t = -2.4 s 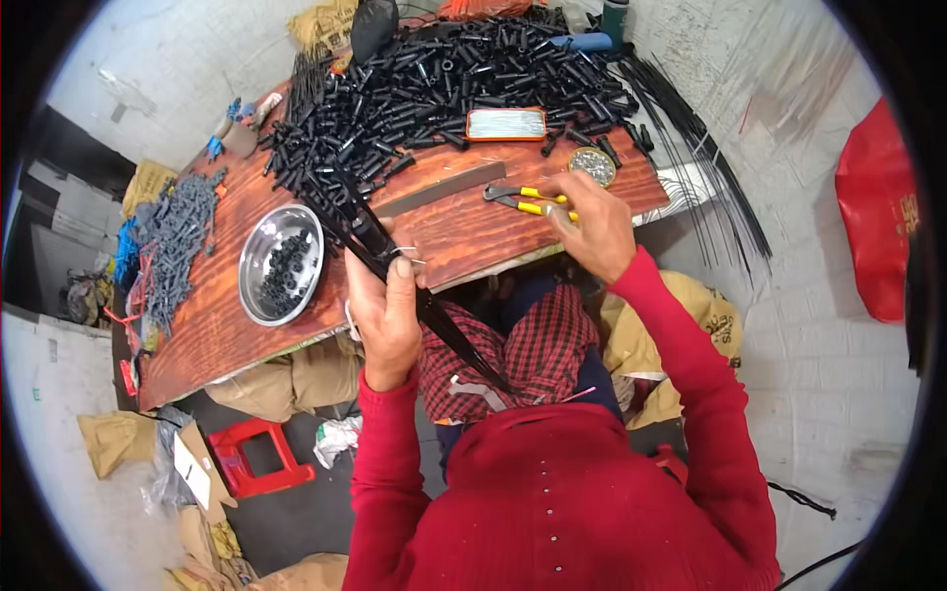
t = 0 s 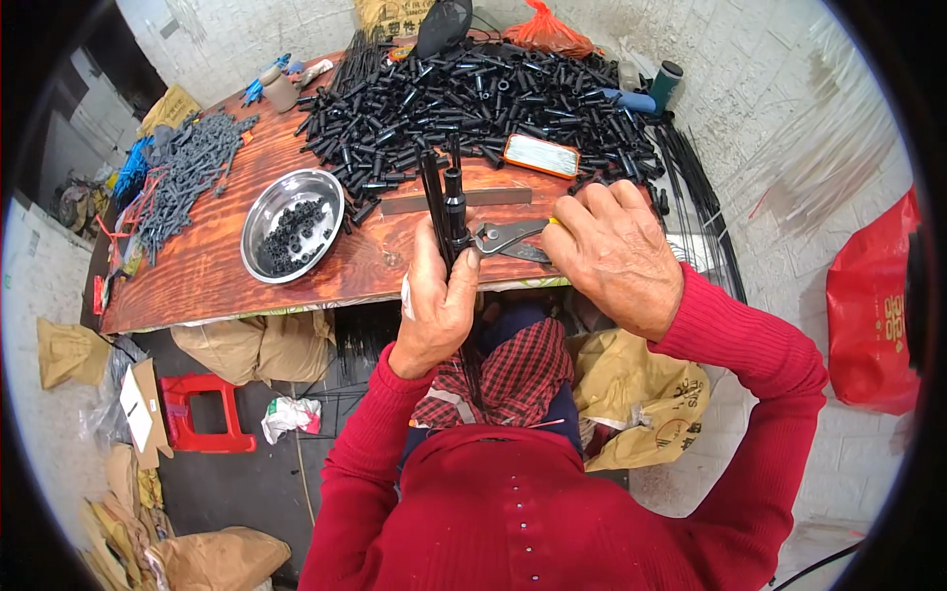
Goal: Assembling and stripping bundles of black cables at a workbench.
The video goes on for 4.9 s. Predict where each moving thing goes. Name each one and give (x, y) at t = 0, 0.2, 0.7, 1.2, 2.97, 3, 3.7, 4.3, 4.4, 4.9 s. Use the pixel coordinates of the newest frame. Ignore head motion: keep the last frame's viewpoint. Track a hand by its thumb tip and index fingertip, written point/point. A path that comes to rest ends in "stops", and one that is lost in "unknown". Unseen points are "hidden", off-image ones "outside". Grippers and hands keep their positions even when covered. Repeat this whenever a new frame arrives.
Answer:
bundle of black ribs with plastic hub: (457, 259) (459, 261) (452, 270) (444, 274) (446, 269) (447, 271) (451, 274) (440, 268) stops
yellow-handled cutting pliers: (536, 241) (535, 245) (547, 265) (538, 297) (537, 261) (538, 262) (541, 300) (542, 285) (540, 286) (534, 286)
left hand: (471, 251)/(461, 214) (474, 253)/(467, 214) (473, 268)/(476, 231) (468, 277)/(471, 246) (466, 258)/(470, 225) (465, 258)/(469, 224) (467, 277)/(478, 242) (459, 259)/(463, 225) (457, 258)/(463, 228) (450, 269)/(465, 230)
right hand: (576, 253)/(577, 245) (570, 262)/(576, 250) (552, 297)/(566, 270) (537, 293)/(573, 337) (572, 292)/(570, 239) (571, 292)/(569, 240) (579, 299)/(571, 350) (574, 310)/(560, 294) (572, 313)/(551, 298) (575, 313)/(545, 288)

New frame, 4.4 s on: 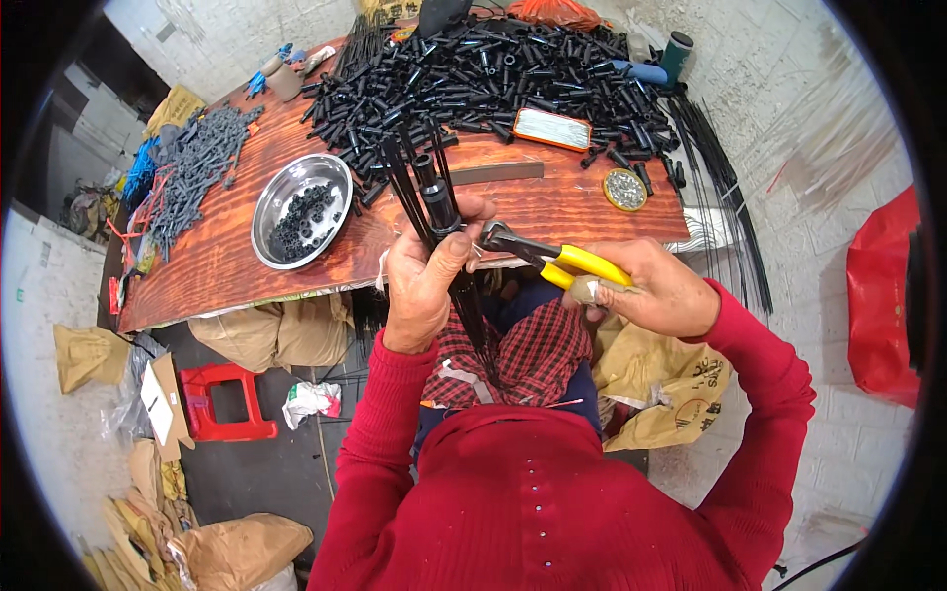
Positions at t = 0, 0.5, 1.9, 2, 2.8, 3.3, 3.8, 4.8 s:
yellow-handled cutting pliers: (552, 262) (545, 261) (475, 189) (475, 193) (503, 181) (499, 189) (513, 199) (550, 246)
left hand: (463, 234)/(469, 204) (455, 245)/(471, 205) (461, 252)/(459, 214) (462, 254)/(460, 214) (468, 256)/(468, 198) (472, 257)/(459, 191) (479, 253)/(477, 201) (483, 249)/(479, 195)
right hand: (585, 289)/(564, 274) (588, 288)/(557, 263) (487, 241)/(485, 206) (488, 243)/(482, 205) (498, 251)/(488, 196) (489, 256)/(486, 191) (507, 259)/(501, 196) (589, 261)/(559, 229)

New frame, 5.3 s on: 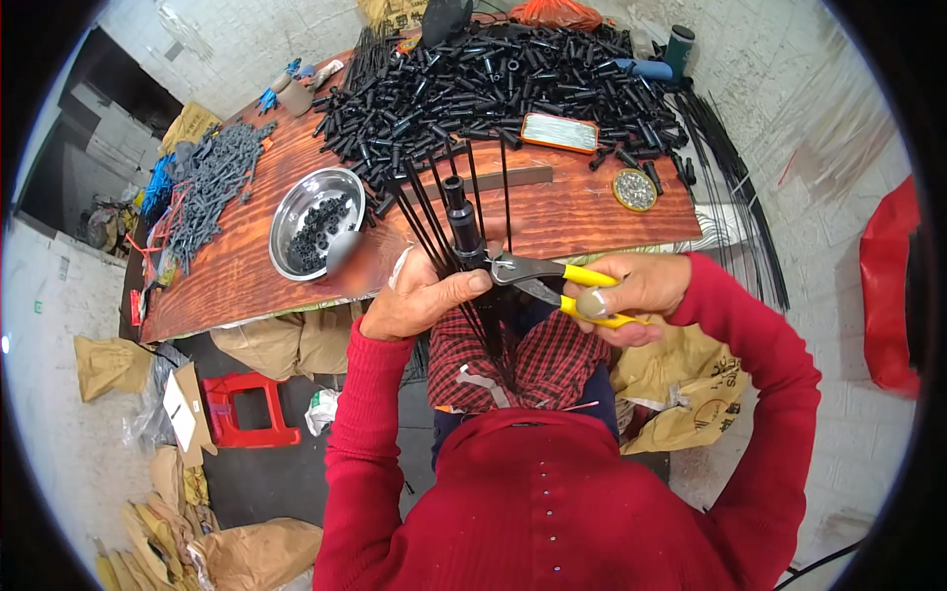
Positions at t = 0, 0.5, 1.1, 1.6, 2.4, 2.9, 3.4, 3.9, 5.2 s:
bundle of black ribs with plastic hub: (472, 264) (468, 256) (469, 245) (478, 234) (472, 242) (468, 242) (474, 250) (483, 244) (484, 248)
yellow-handled cutting pliers: (562, 287) (559, 269) (558, 248) (564, 245) (545, 280) (537, 283) (551, 296) (567, 267) (569, 271)
left hand: (491, 278)/(498, 229) (487, 262)/(491, 222) (482, 249)/(488, 221) (473, 227)/(489, 200) (462, 233)/(491, 207) (456, 233)/(481, 198) (478, 258)/(499, 223) (494, 245)/(508, 221) (491, 251)/(514, 222)
right hand: (587, 320)/(587, 323) (593, 299)/(596, 254) (610, 300)/(605, 227) (615, 287)/(611, 252) (593, 282)/(554, 338) (585, 291)/(540, 340) (601, 289)/(567, 366) (607, 307)/(601, 264) (595, 295)/(569, 293)

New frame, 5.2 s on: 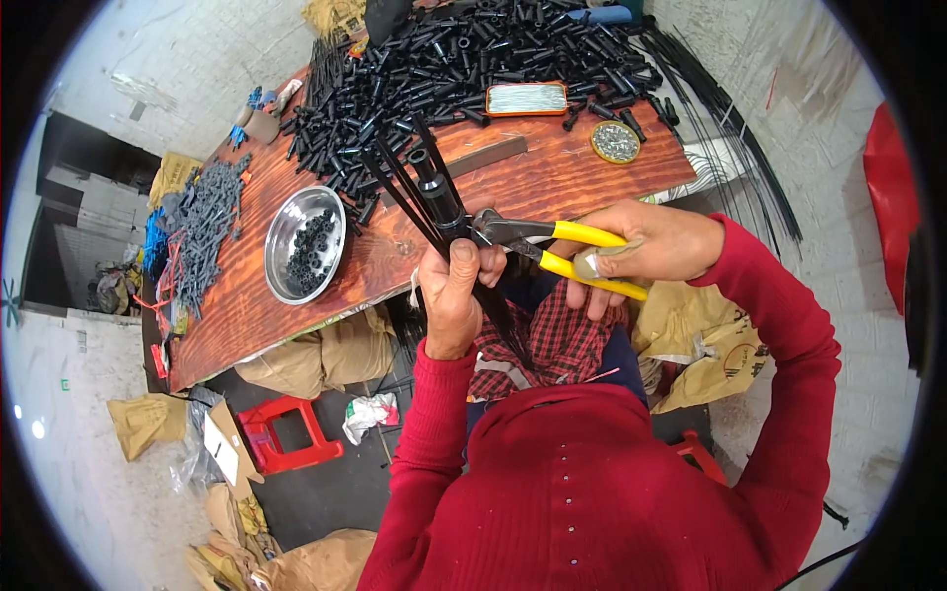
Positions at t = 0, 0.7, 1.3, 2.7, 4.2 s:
bundle of black ribs with plastic hub: (456, 239) (448, 247) (451, 239) (428, 242) (437, 252)
yellow-handled cutting pliers: (550, 245) (545, 260) (546, 253) (520, 260) (527, 279)
left hand: (460, 243)/(484, 204) (448, 249)/(475, 206) (433, 245)/(475, 201) (416, 248)/(451, 211) (417, 246)/(463, 211)
right hand: (581, 267)/(557, 267) (562, 271)/(569, 303) (564, 266)/(564, 283) (535, 273)/(537, 303) (540, 295)/(537, 309)

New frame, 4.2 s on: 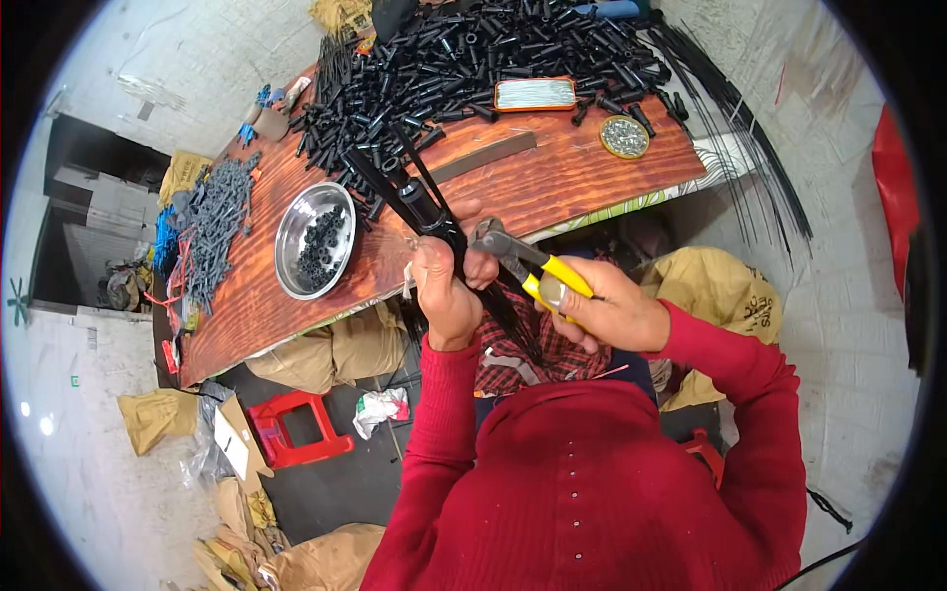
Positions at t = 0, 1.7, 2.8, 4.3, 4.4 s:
bundle of black ribs with plastic hub: (448, 245) (421, 242) (455, 220) (446, 215) (445, 215)
yellow-handled cutting pliers: (539, 273) (558, 223) (608, 132) (643, 115) (642, 115)
left hand: (429, 240)/(475, 205) (391, 227)/(430, 193) (411, 190)/(453, 165) stops
right hand: (551, 290)/(548, 304) (578, 244)/(570, 252) (634, 146)/(636, 140) (633, 127)/(634, 138) (633, 126)/(634, 137)

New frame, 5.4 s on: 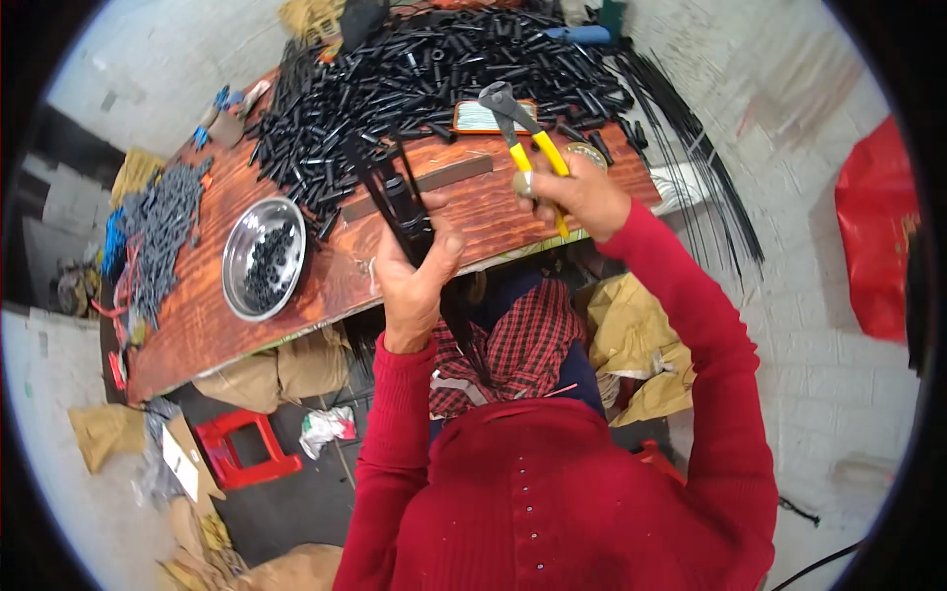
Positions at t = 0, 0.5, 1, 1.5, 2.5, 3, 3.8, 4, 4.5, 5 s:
bundle of black ribs with plastic hub: (422, 251) (415, 262) (411, 257) (404, 249) (399, 251) (393, 246) (395, 248) (395, 249) (392, 255) (395, 261)
yellow-handled cutting pliers: (530, 146) (478, 205) (474, 201) (463, 201) (451, 189) (449, 202) (458, 208) (455, 209) (442, 248) (453, 238)
left hand: (460, 239)/(438, 201) (456, 245)/(433, 210) (449, 254)/(431, 209) (439, 239)/(423, 208) (429, 244)/(420, 212) (415, 227)/(415, 203) (427, 245)/(421, 203) (425, 248)/(419, 204) (421, 249)/(413, 218) (429, 256)/(428, 232)
right hand: (522, 181)/(520, 187) (486, 245)/(475, 206) (466, 248)/(458, 215) (457, 227)/(450, 205) (442, 234)/(441, 210) (451, 226)/(438, 204) (448, 244)/(443, 222) (444, 243)/(440, 220) (453, 261)/(443, 232) (454, 267)/(452, 240)

